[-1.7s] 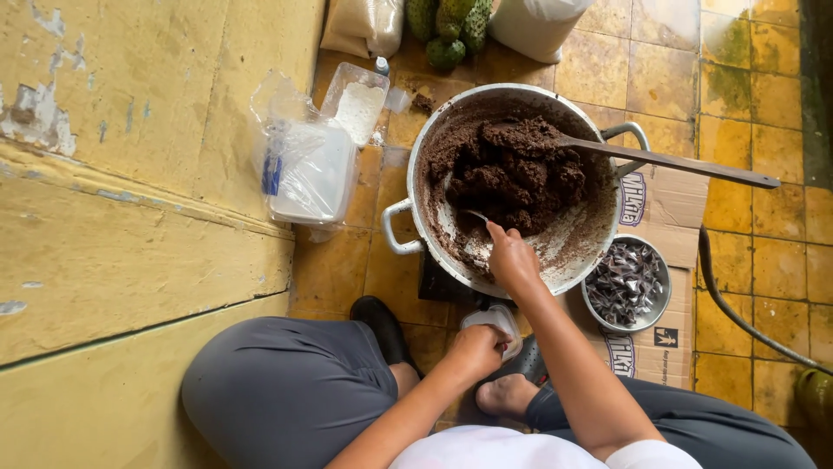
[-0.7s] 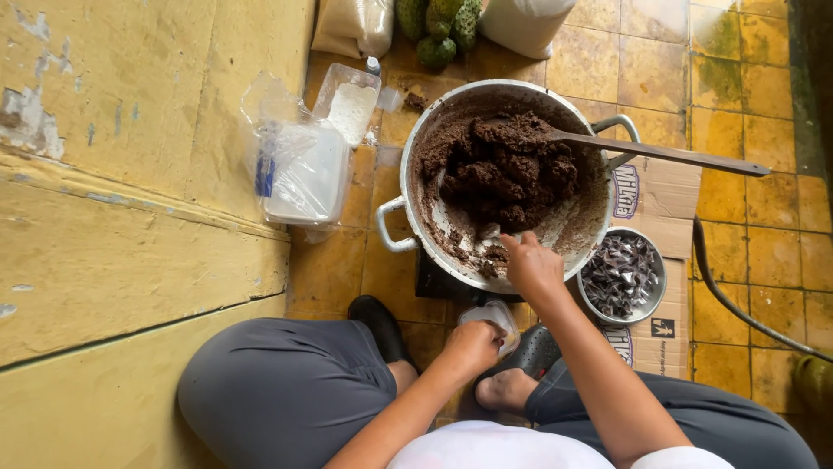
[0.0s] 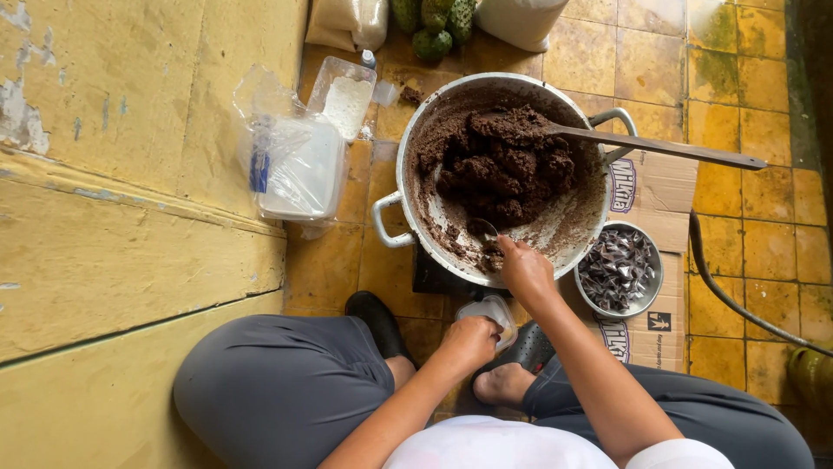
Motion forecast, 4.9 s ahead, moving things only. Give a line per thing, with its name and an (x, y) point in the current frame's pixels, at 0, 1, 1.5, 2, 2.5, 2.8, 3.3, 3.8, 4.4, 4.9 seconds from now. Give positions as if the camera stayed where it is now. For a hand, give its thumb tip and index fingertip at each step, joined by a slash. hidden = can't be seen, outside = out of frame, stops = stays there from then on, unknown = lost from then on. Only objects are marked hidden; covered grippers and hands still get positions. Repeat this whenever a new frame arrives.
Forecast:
metal spoon: (495, 234) (499, 235) (489, 249) (497, 242) (528, 244) (504, 270) (490, 284) (495, 289) (513, 270) (518, 254)
small clear plastic sweet wrapper: hidden hidden hidden hidden (470, 267) (463, 258) (453, 264) (456, 266) (450, 262) (457, 264)
left hand: (496, 334)/(501, 335) (495, 336)/(503, 338) (495, 334)/(506, 334) (496, 334)/(511, 333) (461, 286)/(473, 267) (453, 282)/(452, 250) (454, 284)/(448, 249) (450, 285)/(443, 248) (443, 284)/(434, 243) (445, 279)/(438, 248)
right hand: (513, 260)/(500, 245) (524, 264)/(502, 243) (508, 270)/(494, 253) (510, 262)/(499, 252) (540, 265)/(528, 248) (524, 292)/(509, 272) (507, 302)/(498, 283) (509, 302)/(502, 286) (526, 288)/(517, 271) (521, 268)/(518, 258)

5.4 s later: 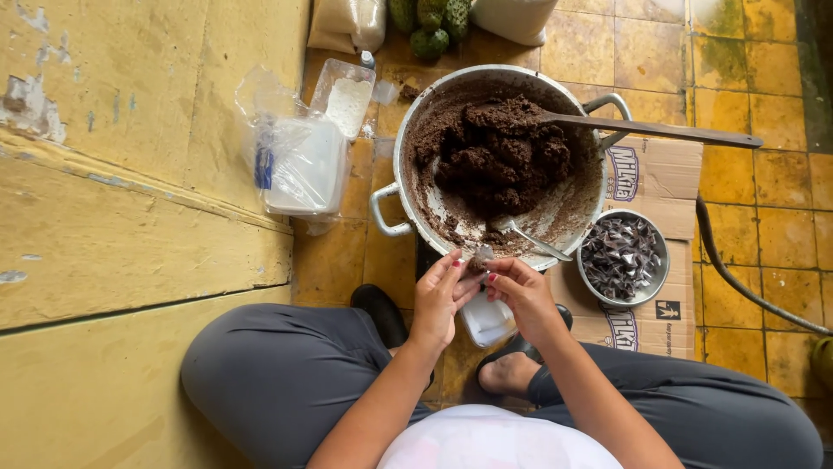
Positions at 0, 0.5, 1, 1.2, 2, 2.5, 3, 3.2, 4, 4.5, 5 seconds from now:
small clear plastic sweet wrapper: (476, 262) (480, 282) (487, 276) (490, 274) (481, 274) (475, 278) (477, 280) (478, 279) (489, 290) (483, 287) (481, 275)
left hand: (456, 264)/(458, 251) (464, 272)/(466, 268) (476, 288)/(482, 258) (486, 290)/(487, 256) (482, 286)/(482, 255) (482, 285)/(481, 262) (481, 283)/(478, 266) (482, 286)/(481, 268) (483, 290)/(491, 277) (482, 291)/(485, 275) (474, 278)/(477, 263)
right hand: (490, 277)/(487, 264) (498, 288)/(488, 267) (507, 281)/(496, 257) (508, 279)/(501, 250) (499, 291)/(502, 283) (494, 292)/(497, 288) (495, 290)/(496, 286) (497, 288)/(498, 284) (509, 284)/(470, 259) (497, 282)/(465, 254) (489, 272)/(493, 275)

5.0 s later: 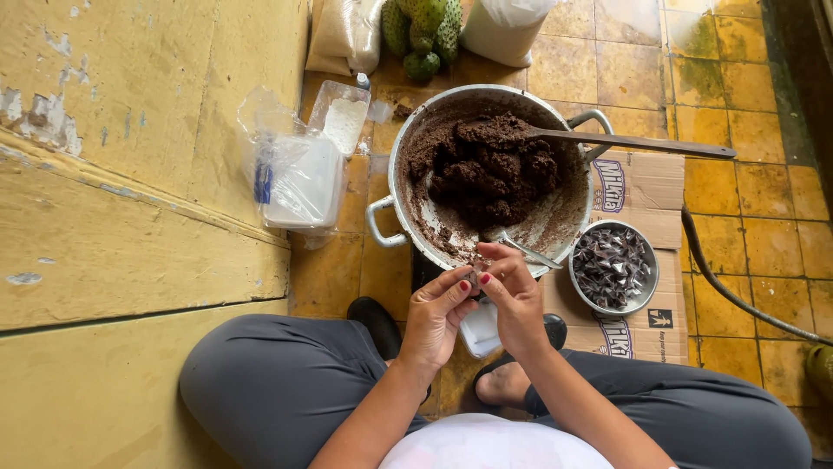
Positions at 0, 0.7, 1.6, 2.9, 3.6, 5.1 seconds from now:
left hand: (467, 283)/(470, 269) (449, 271)/(462, 263) (469, 283)/(475, 283) (458, 277)/(460, 270) stops
right hand: (481, 276)/(485, 280) (475, 275)/(471, 268) (488, 278)/(487, 289) (475, 287)/(472, 264) (476, 282)/(475, 267) (474, 278)/(469, 272)

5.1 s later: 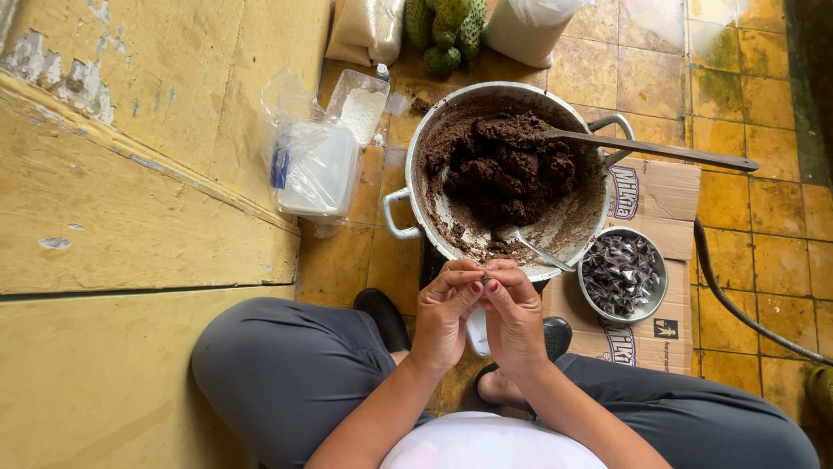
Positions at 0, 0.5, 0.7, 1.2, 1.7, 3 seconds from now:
left hand: (477, 279)/(480, 274) (473, 273)/(468, 253) (464, 272)/(475, 266) (480, 282)/(482, 274) (479, 284)/(484, 275) (478, 285)/(477, 281)

